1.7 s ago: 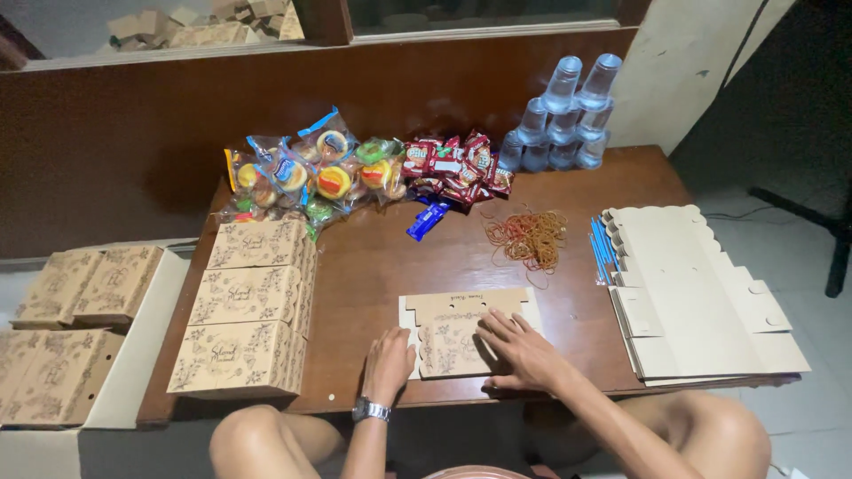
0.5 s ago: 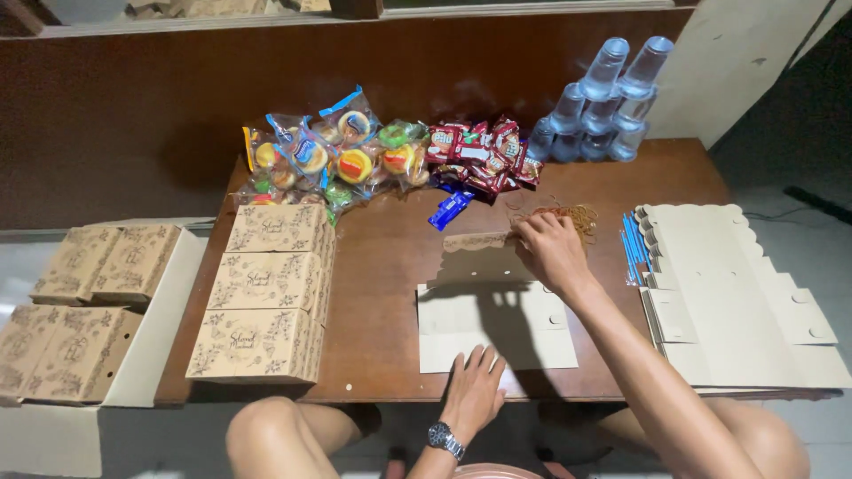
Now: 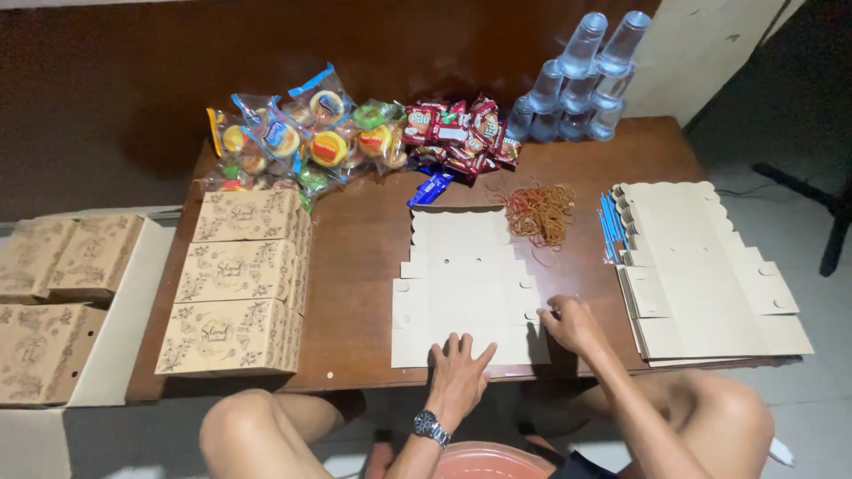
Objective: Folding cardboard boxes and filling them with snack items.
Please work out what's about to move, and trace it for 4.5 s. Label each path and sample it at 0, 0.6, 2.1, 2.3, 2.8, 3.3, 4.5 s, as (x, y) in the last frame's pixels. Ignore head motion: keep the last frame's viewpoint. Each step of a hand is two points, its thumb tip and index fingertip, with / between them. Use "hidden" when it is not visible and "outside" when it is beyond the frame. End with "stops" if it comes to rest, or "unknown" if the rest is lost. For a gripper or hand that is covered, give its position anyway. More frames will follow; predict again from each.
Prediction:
left hand: (485, 373)/(493, 344) (493, 381)/(507, 351) (494, 369)/(493, 342) (493, 369)/(493, 341) (494, 369)/(494, 343) (494, 351)/(488, 341) (493, 352)/(484, 323)
right hand: (538, 311)/(547, 312) (558, 343)/(547, 341) (512, 370)/(509, 355) (511, 381)/(511, 369) (511, 348)/(505, 328) (550, 312)/(544, 303) (500, 307)/(497, 277)

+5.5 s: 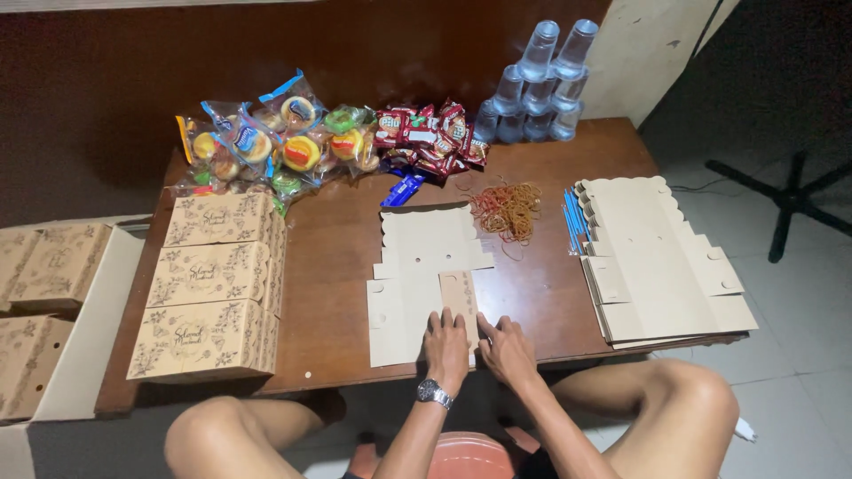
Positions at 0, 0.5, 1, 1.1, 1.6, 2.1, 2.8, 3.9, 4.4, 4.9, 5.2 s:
left hand: (469, 343)/(459, 318) (468, 342)/(459, 318) (466, 342)/(458, 319) (459, 345)/(457, 319) (455, 352)/(449, 316) (423, 359)/(418, 341) (405, 366)/(366, 350) (416, 365)/(379, 344) (409, 373)/(378, 343) (424, 373)/(412, 346) (426, 379)/(421, 349)
right hand: (484, 340)/(479, 318) (479, 327)/(476, 305) (474, 311)/(471, 284) (469, 309)/(471, 281) (449, 322)/(458, 289) (440, 325)/(448, 290) (419, 335)/(442, 290) (418, 334)/(442, 290) (419, 336)/(443, 292) (427, 327)/(441, 292) (438, 330)/(441, 293)

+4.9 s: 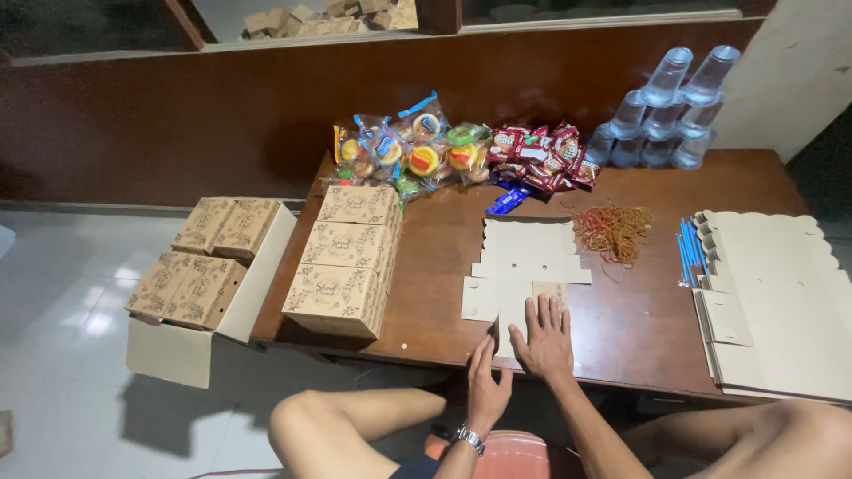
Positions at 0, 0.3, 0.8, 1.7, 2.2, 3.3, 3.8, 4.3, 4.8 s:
left hand: (502, 365)/(494, 338) (504, 371)/(503, 342) (503, 376)/(505, 344) (513, 355)/(503, 327) (515, 356)/(504, 330) (486, 345)/(471, 322) (501, 344)/(493, 313) (510, 350)/(505, 323) (510, 349)/(504, 322)

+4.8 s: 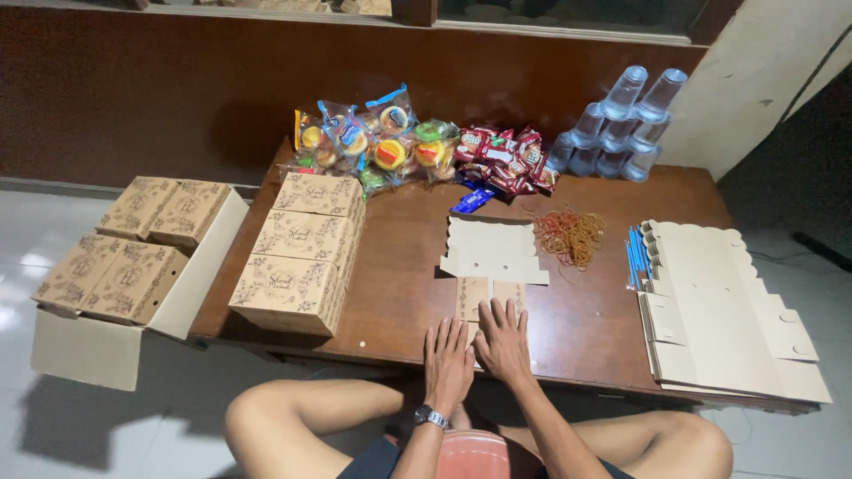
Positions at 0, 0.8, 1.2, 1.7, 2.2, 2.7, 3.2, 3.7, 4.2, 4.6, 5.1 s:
left hand: (471, 349)/(467, 322) (471, 333)/(466, 309) (471, 319)/(468, 297) (472, 308)/(468, 288) (472, 306)/(468, 285) (472, 308)/(468, 284) (473, 310)/(467, 286) (470, 323)/(466, 299) (466, 319)/(465, 314) (466, 312)/(455, 301) (468, 313)/(457, 288)
right hand: (478, 333)/(481, 303) (478, 333)/(482, 307) (479, 333)/(482, 307) (478, 334)/(481, 308) (478, 334)/(482, 308) (478, 334)/(481, 308) (477, 334)/(482, 308) (478, 334)/(482, 309) (478, 322)/(485, 322) (478, 321)/(483, 316) (477, 318)/(477, 298)

